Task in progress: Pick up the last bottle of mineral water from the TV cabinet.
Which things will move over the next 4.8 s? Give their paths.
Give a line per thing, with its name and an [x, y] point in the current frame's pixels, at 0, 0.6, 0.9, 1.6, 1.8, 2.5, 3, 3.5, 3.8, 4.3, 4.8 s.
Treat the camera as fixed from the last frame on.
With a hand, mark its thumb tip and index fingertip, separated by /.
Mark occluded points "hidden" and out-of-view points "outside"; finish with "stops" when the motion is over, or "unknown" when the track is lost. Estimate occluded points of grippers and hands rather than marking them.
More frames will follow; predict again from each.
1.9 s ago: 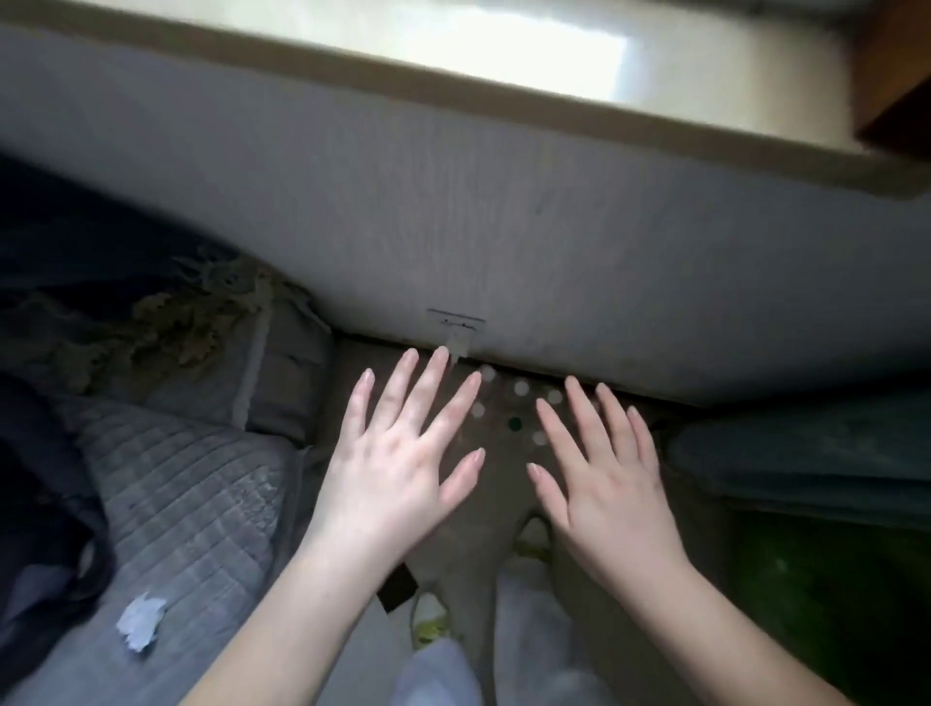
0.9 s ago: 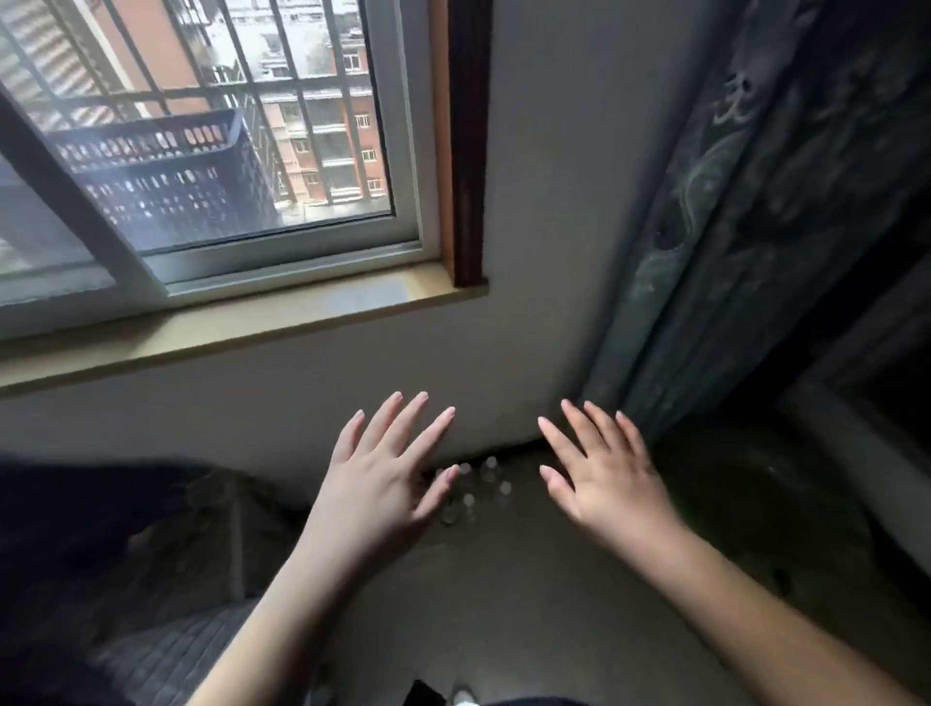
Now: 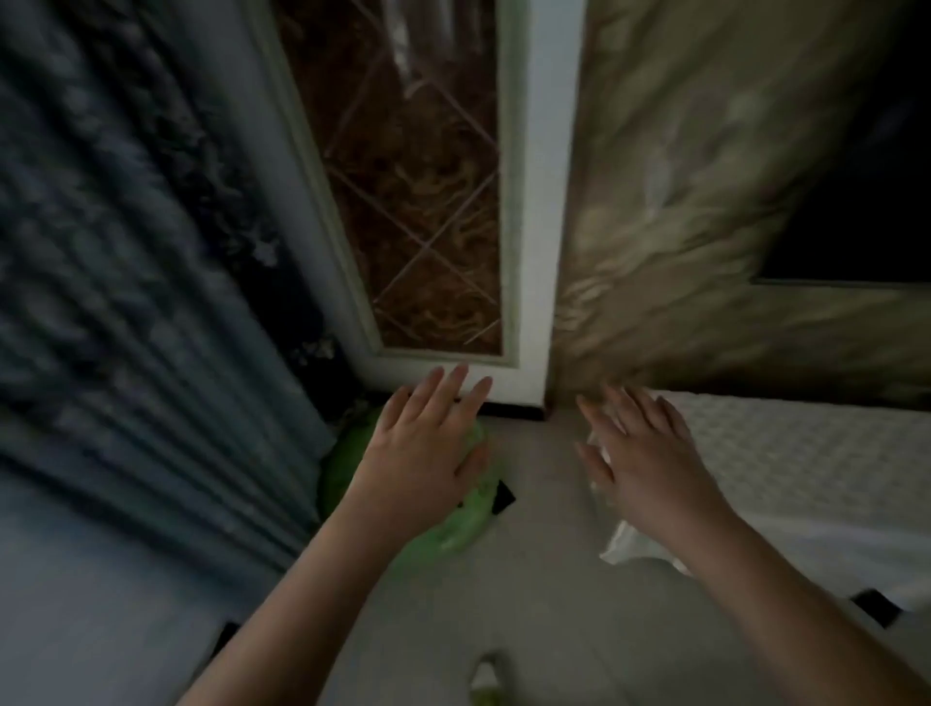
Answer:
left hand: [488, 441]/[486, 378] [773, 376]/[789, 344] outside outside outside outside outside outside outside outside outside
right hand: [584, 439]/[582, 395] [837, 435]/[861, 415] outside outside outside outside outside outside outside outside outside

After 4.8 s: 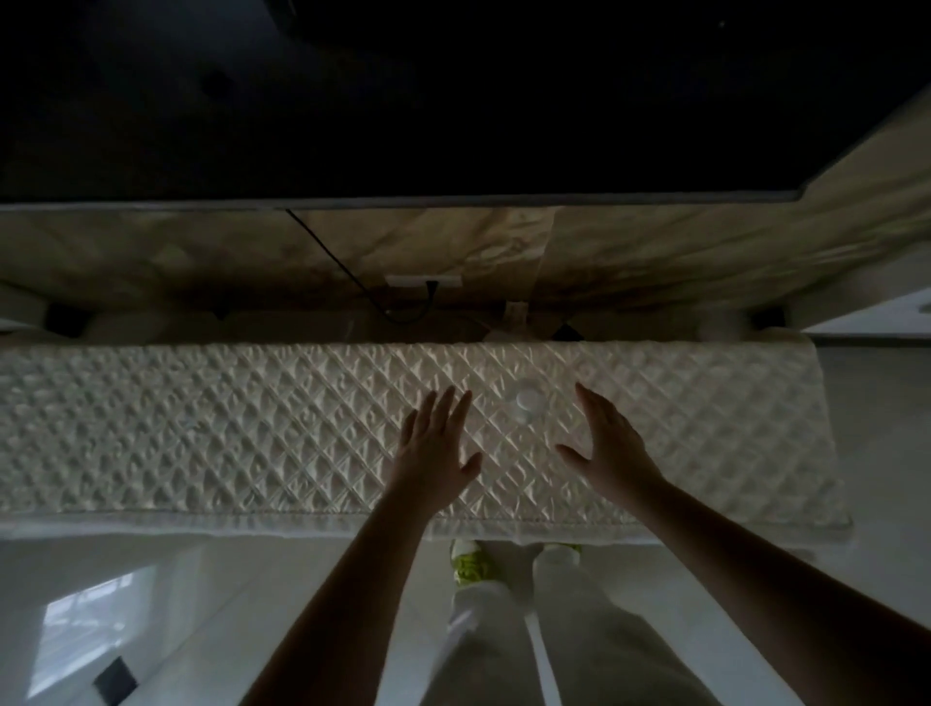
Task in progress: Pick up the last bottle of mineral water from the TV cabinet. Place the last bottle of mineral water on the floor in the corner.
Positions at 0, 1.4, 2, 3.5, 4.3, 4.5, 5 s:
clear water bottle with white cap and red label: [527, 403] [545, 434] [431, 530] hidden hidden hidden outside
left hand: [482, 449]/[464, 386] [491, 430]/[513, 435] [393, 547]/[443, 537] unknown
right hand: [553, 447]/[580, 382] [540, 467]/[551, 418] [436, 689]/[421, 533] unknown

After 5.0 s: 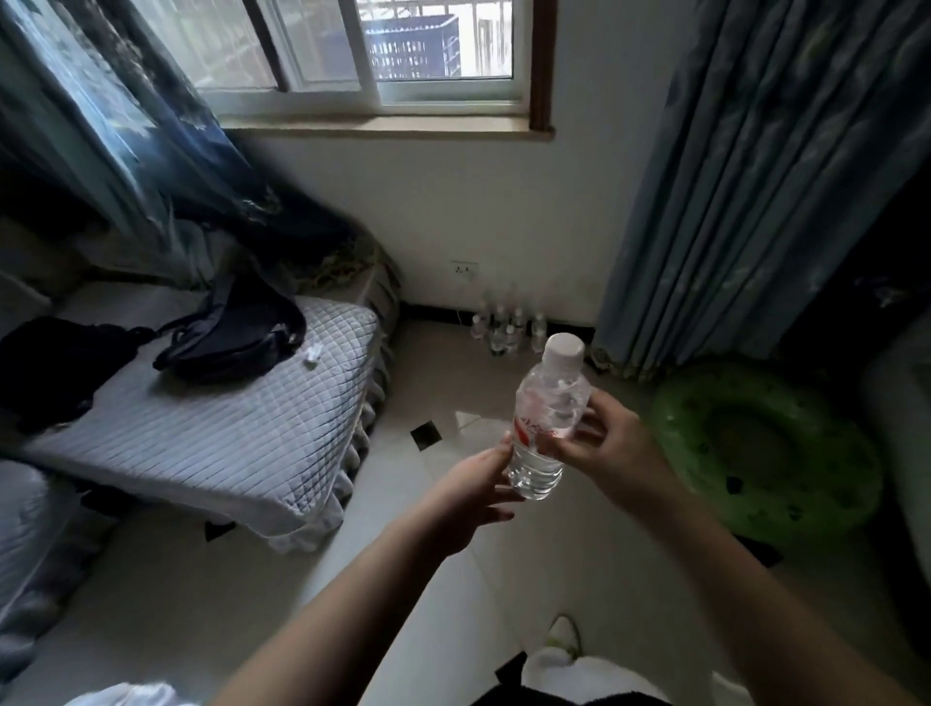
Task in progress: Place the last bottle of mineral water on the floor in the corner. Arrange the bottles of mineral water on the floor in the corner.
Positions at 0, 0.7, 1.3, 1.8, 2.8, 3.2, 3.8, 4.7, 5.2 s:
clear water bottle with white cap and red label: [547, 418] [467, 253] [483, 222] [476, 274] [481, 343] [482, 357] stops
left hand: [518, 432]/[534, 459] [450, 275]/[467, 288] [470, 246]/[480, 245] [473, 272]/[480, 275] [476, 341]/[481, 341] [477, 353]/[479, 356] [479, 345]/[481, 351] [482, 309]/[485, 300] [483, 307]/[483, 300]
right hand: [533, 444]/[548, 389] [457, 257]/[468, 235] [472, 218]/[483, 208] [474, 285]/[476, 271] [478, 350]/[480, 334] [479, 364]/[478, 350] [484, 367]/[486, 349] [501, 309]/[499, 305] [498, 315]/[498, 317]

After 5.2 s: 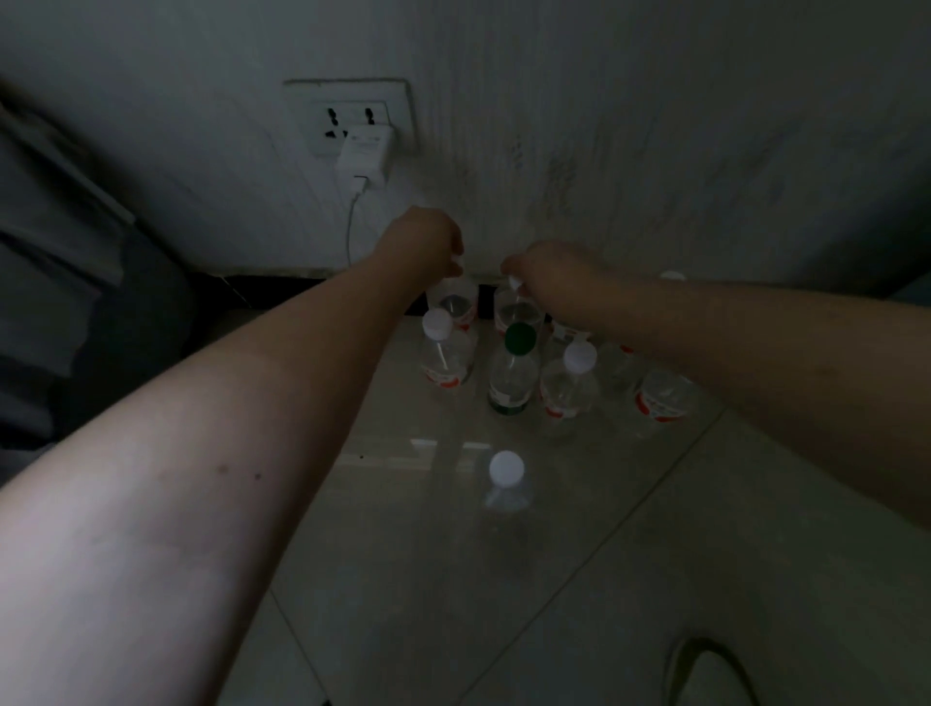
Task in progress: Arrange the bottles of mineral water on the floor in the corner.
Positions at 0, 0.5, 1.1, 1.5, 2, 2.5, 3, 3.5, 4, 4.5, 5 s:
clear water bottle with white cap and red label: [454, 297] [465, 297] [474, 298] [480, 297] [500, 289] [510, 284] [512, 281] [517, 281] [543, 252] stops
clear water bottle with white cap and red label: [518, 304] [524, 289] [535, 289] [534, 290] [546, 284] [555, 282] [554, 282] [563, 279] [599, 250] stops
clear water bottle with white cap and red label: [569, 333] [569, 333] [569, 333] [569, 333] [569, 333] [569, 333] [569, 333] [569, 333] [569, 333] [569, 333] [582, 310]
clear water bottle with white cap and red label: [643, 330] [643, 330] [643, 330] [643, 330] [643, 330] [643, 330] [643, 330] [643, 330] [643, 330] [643, 330] [667, 319]
left hand: [463, 261]/[455, 232] [471, 267]/[463, 239] [466, 266]/[465, 247] [468, 267]/[465, 240] [489, 251]/[489, 232] [500, 253]/[500, 232] [494, 249]/[496, 231] [493, 256]/[495, 231] [499, 266]/[499, 214] [627, 271]/[613, 235] [603, 283]/[589, 260]
right hand: [518, 283]/[516, 288] [511, 259]/[525, 251] [525, 268]/[523, 246] [517, 268]/[521, 249] [526, 251]/[535, 231] [537, 257]/[539, 238] [531, 258]/[532, 244] [530, 255]/[534, 239] [543, 251]/[547, 211] [647, 273]/[653, 258] [678, 297]/[677, 288]

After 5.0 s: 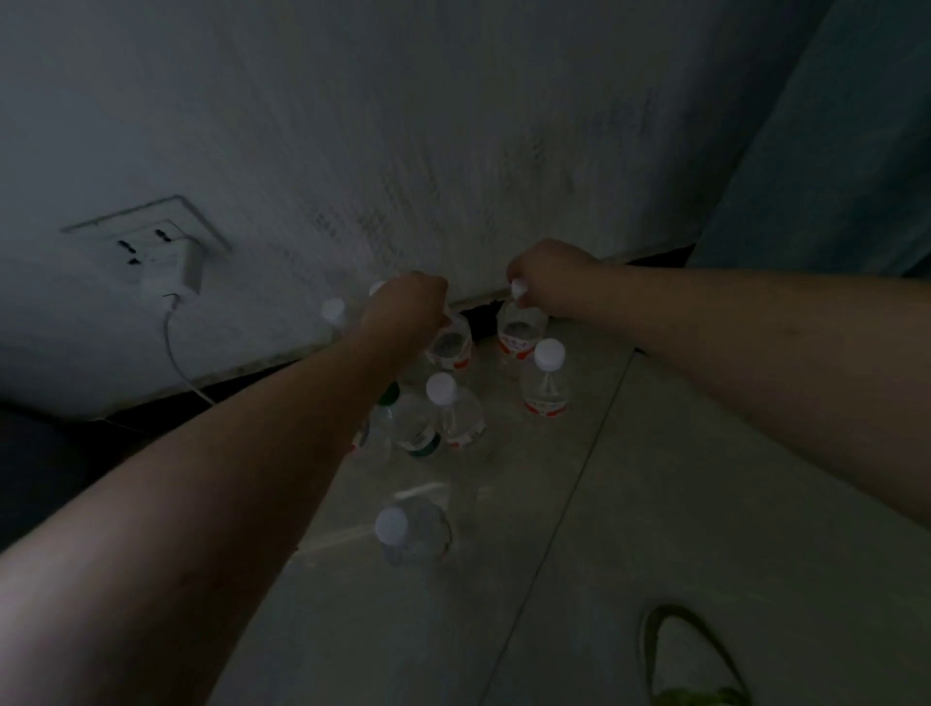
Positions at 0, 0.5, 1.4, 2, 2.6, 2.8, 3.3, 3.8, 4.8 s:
clear water bottle with white cap and red label: [448, 338] [460, 340] [464, 341] [468, 335] [445, 327] [445, 327] [443, 326] [431, 313] [431, 313]
clear water bottle with white cap and red label: [519, 323] [527, 321] [523, 321] [515, 322] [489, 313] [486, 314] [486, 312] [471, 306] [471, 306]
clear water bottle with green cap: [410, 421] [410, 421] [410, 421] [410, 421] [410, 421] [410, 421] [410, 421] [410, 421] [387, 450]
left hand: [447, 311]/[431, 294] [453, 311]/[447, 293] [478, 334]/[467, 288] [465, 308]/[450, 284] [442, 299]/[424, 272] [439, 296]/[425, 270] [437, 300]/[419, 265] [398, 303]/[392, 279] [363, 447]/[359, 412]
right hand: [521, 301]/[522, 291] [522, 298]/[519, 279] [520, 294]/[514, 288] [505, 301]/[505, 287] [483, 267]/[478, 277] [479, 270]/[474, 275] [479, 279]/[474, 259] [456, 281]/[452, 251] [437, 408]/[422, 378]

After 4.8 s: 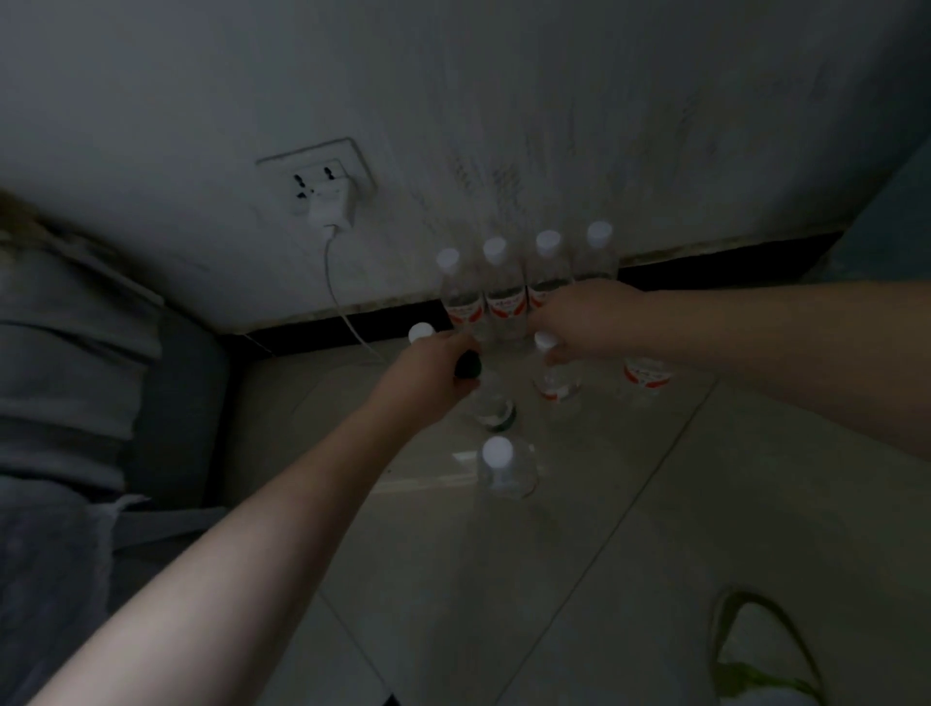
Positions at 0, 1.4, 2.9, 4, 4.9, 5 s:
clear water bottle with green cap: [486, 395] [391, 408] [428, 315] [414, 290] stops
clear water bottle with white cap and red label: [425, 342] [439, 368] [469, 371] [474, 370] [469, 362] [467, 361]
clear water bottle with white cap and red label: [554, 374] [522, 367] [522, 367] [523, 349] [535, 354] [541, 359]
left hand: [477, 381]/[475, 351] [375, 394]/[374, 359] [413, 277]/[417, 266] [473, 344]/[476, 313] [468, 344]/[475, 310] [460, 341]/[467, 309]
right hand: [547, 358]/[534, 330] [436, 350]/[422, 330] [463, 332]/[455, 334] [497, 325]/[515, 318] [515, 339]/[526, 319] [533, 345]/[531, 326]

